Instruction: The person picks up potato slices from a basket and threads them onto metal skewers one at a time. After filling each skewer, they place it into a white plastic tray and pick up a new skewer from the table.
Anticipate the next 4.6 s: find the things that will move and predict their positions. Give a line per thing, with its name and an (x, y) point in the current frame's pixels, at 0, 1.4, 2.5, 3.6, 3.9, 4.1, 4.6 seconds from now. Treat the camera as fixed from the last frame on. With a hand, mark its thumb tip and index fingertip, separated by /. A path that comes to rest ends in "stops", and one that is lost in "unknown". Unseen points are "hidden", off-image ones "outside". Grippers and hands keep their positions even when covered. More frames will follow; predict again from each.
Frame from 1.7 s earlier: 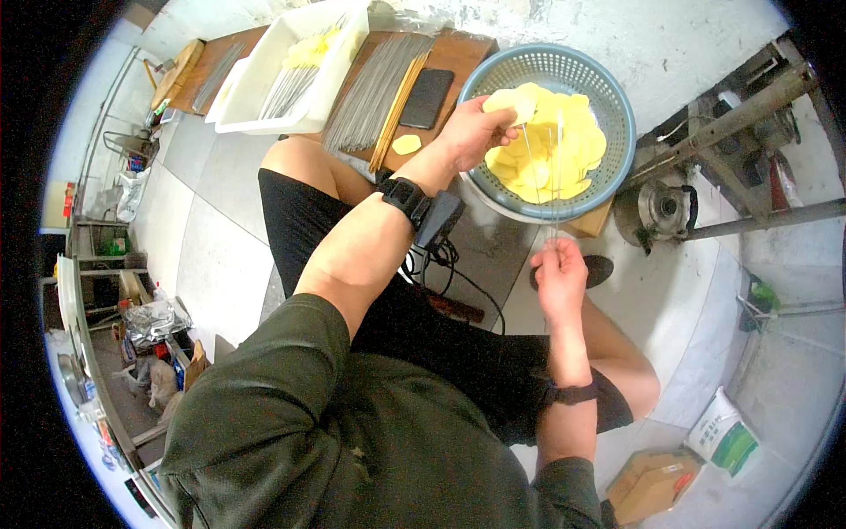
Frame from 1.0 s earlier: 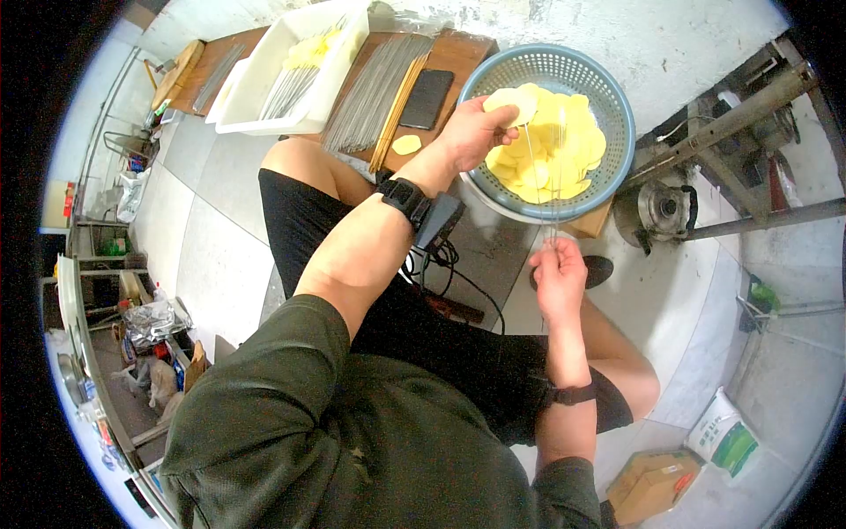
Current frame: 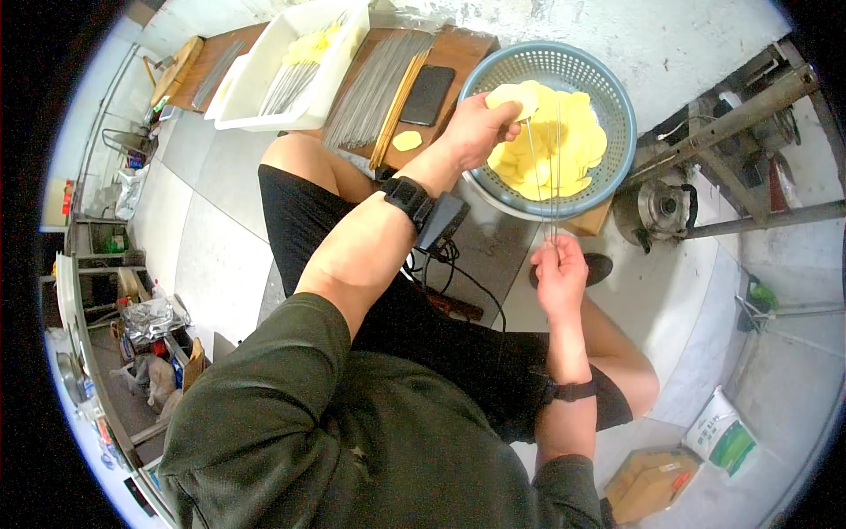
bunch of thin metal skewers: (555, 202) (555, 206) (581, 209) (560, 204) (565, 204) (557, 205) (554, 204)
thin metal skewer: (541, 193) (538, 197) (569, 205) (541, 195) (549, 196) (538, 197) (536, 195)
yellow potato slice: (513, 102) (524, 126) (565, 189) (537, 189) (544, 189) (534, 190) (532, 190)
yellow potato slice: hidden hidden (507, 146) (526, 119) (516, 111) stops
left hand: (521, 104)/(525, 102) (531, 121)/(530, 115) (511, 145)/(496, 137) (521, 118)/(526, 112) (514, 107)/(518, 106) stops
right hand: (546, 241)/(544, 238) (540, 243)/(536, 243) (567, 236)/(564, 237) (546, 239)/(543, 240) stops

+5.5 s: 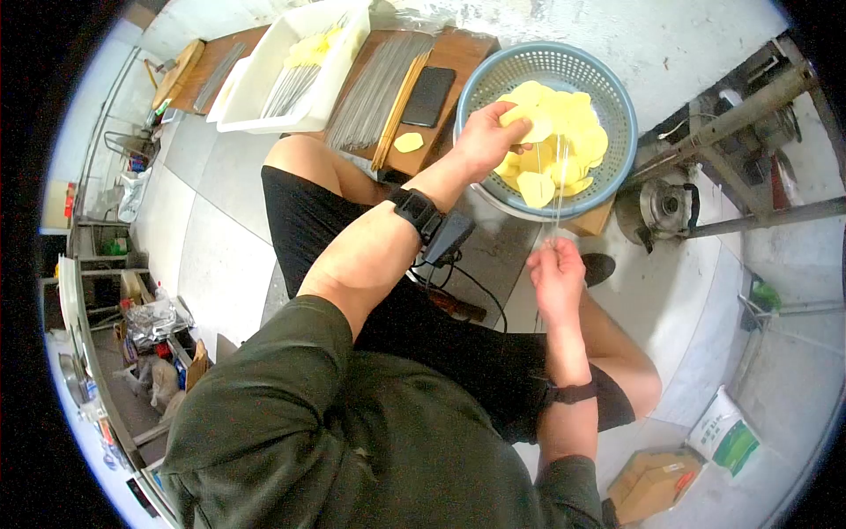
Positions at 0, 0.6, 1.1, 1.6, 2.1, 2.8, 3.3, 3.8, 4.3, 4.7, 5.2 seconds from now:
thin metal skewer: (543, 198) (545, 199) (547, 200) (549, 200) (544, 197) (511, 161) (511, 160) (511, 159) (529, 161) (531, 163) (523, 163)
yellow potato slice: (537, 189) (542, 183) (543, 184) (544, 188) (552, 191) (521, 128) (520, 123) (519, 117) (528, 117) (528, 116) (535, 131)
yellow potato slice: (527, 123) (539, 137) (539, 146) (540, 151) (548, 156) (508, 96) (505, 90) (502, 84) (511, 84) (509, 83) (520, 98)
left hand: (531, 120)/(531, 112) (541, 138)/(540, 131) (546, 150)/(545, 138) (547, 154)/(542, 144) (539, 178)/(539, 175) (512, 111)/(519, 105) unknown

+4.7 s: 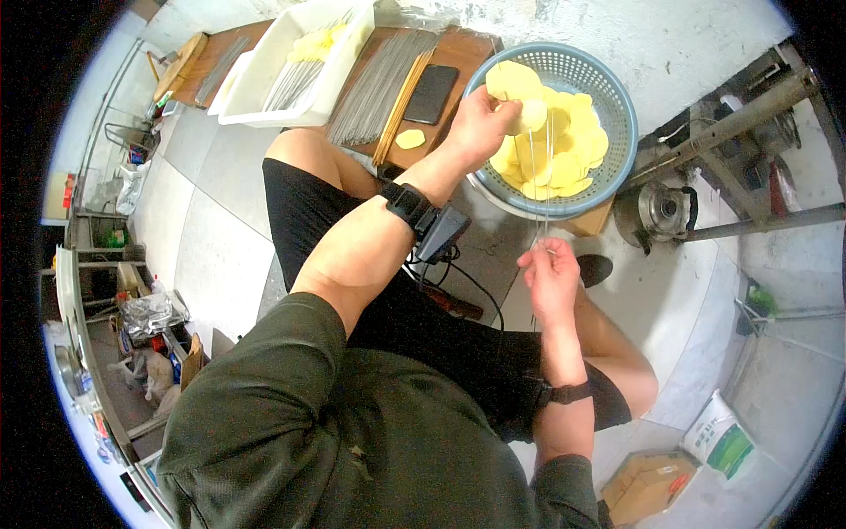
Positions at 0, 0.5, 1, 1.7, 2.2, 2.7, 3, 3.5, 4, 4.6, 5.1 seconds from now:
yellow potato slice: (530, 115) (537, 130) (538, 130) (540, 143) (546, 145) (548, 148) (551, 164) (545, 166) (541, 163) (542, 164) (541, 185)
yellow potato slice: (513, 82) (523, 97) (523, 94) (527, 105) (533, 106) (535, 108) (541, 126) (542, 129) (539, 124) (540, 127) (538, 150)
left hand: (518, 100)/(518, 89) (530, 114)/(530, 103) (533, 110)/(537, 98) (537, 123)/(540, 107) (543, 123)/(547, 107) (542, 125)/(546, 108) (548, 140)/(554, 124) (534, 111)/(548, 112) (531, 106)/(542, 109) (532, 107)/(543, 111) (533, 134)/(544, 136)

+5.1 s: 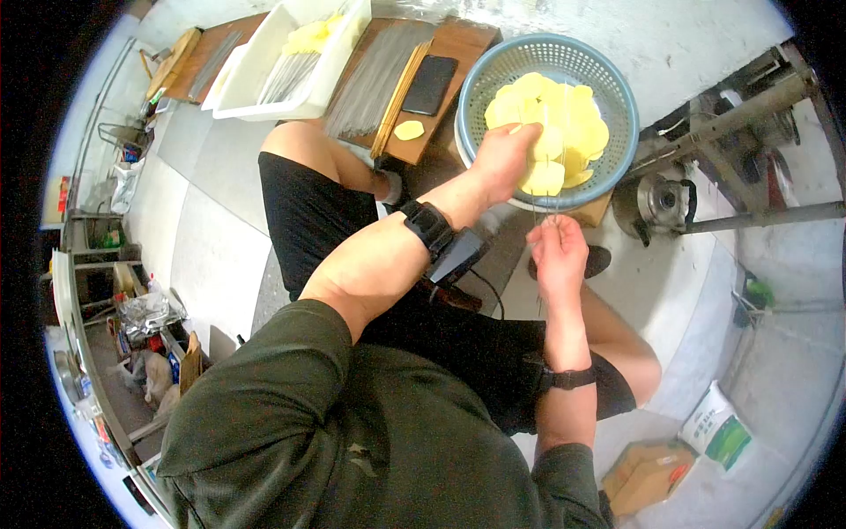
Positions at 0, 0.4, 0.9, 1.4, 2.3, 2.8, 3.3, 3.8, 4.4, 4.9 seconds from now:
bunch of thin metal skewers: (556, 188) (560, 172) (536, 160) (535, 145) (699, 179) (711, 193) (697, 185) (693, 181) stops
thin metal skewer: (533, 169) (496, 143) (283, 35) (318, 45) hidden hidden hidden hidden hidden hidden
yellow potato slice: (545, 177) (512, 150) (283, 18) (324, 26) hidden hidden hidden hidden hidden hidden
yellow potato slice: (542, 143) (499, 117) outside (332, 9) hidden hidden hidden hidden hidden hidden
left hand: (537, 126)/(547, 129) (494, 97)/(502, 108) outside outside (545, 188)/(550, 142) (515, 129)/(494, 117) (535, 136)/(516, 132) (548, 108)/(539, 96) (521, 171)/(520, 141) (510, 132)/(511, 113)
right hand: (547, 217)/(544, 217) (544, 205)/(540, 203) (525, 193)/(525, 194) (532, 170)/(528, 174) (678, 229)/(675, 226) (689, 242)/(689, 237) (679, 236)/(679, 230) (677, 232)/(674, 227) unknown

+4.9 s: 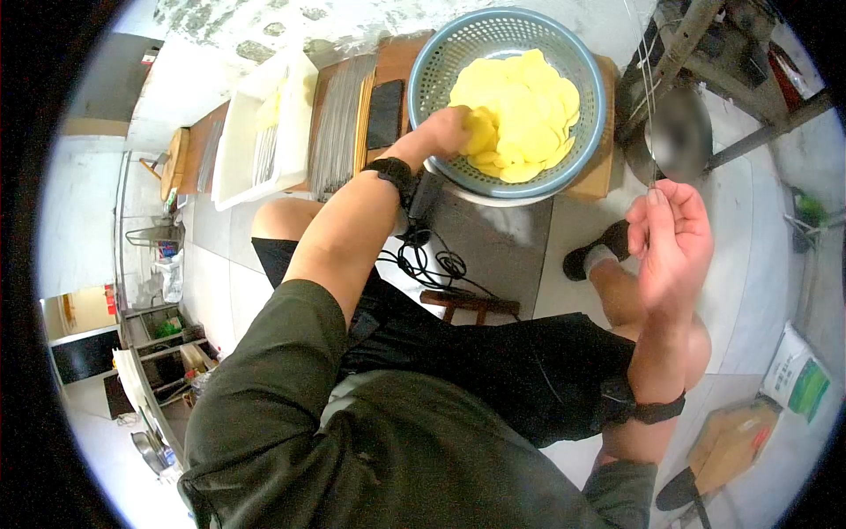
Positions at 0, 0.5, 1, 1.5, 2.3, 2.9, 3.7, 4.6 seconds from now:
bunch of thin metal skewers: (652, 112) (642, 109) (637, 108) (599, 119) (532, 161) (532, 163) (528, 170) (541, 173)
yellow potato slice: hidden hidden (473, 123) (481, 109) (461, 87) (437, 78) (437, 75) (468, 87)
left hand: (470, 131)/(467, 110) (465, 108)/(462, 95) (477, 130)/(469, 116) (477, 108)/(477, 106) (464, 86)/(465, 79) (440, 74)/(449, 68) (442, 75)/(447, 69) (469, 80)/(469, 75)
right hand: (653, 188)/(651, 184) (648, 183)/(643, 180) (643, 182)/(640, 178) (621, 183)/(618, 178) (554, 208)/(553, 206) (557, 214)/(551, 210) (552, 219)/(550, 216) (550, 222)/(545, 224)

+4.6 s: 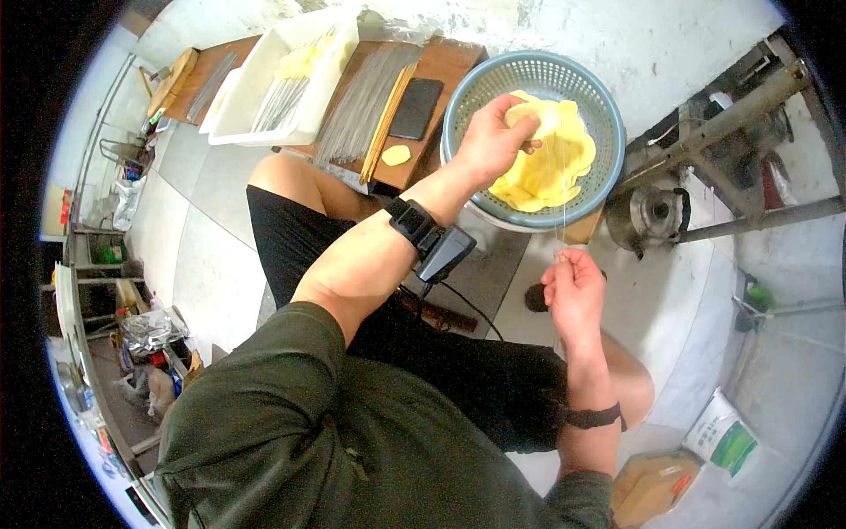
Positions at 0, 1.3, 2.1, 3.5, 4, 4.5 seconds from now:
bunch of thin metal skewers: (563, 212) (618, 211) (611, 212) (573, 210) stops
yellow potato slice: (531, 120) (609, 196) (605, 197) (562, 189) (557, 195) (558, 196)
yellow potato slice: hidden hidden (504, 122) (533, 112) (527, 101) (526, 98)
left hand: (537, 116)/(535, 110) (499, 143)/(486, 134) (500, 114)/(491, 121) (541, 118)/(542, 109) (534, 105)/(537, 100) (534, 104)/(538, 98)
right hand: (560, 254)/(553, 254) (606, 249)/(602, 247) (602, 252)/(599, 250) (574, 251)/(570, 249) stops

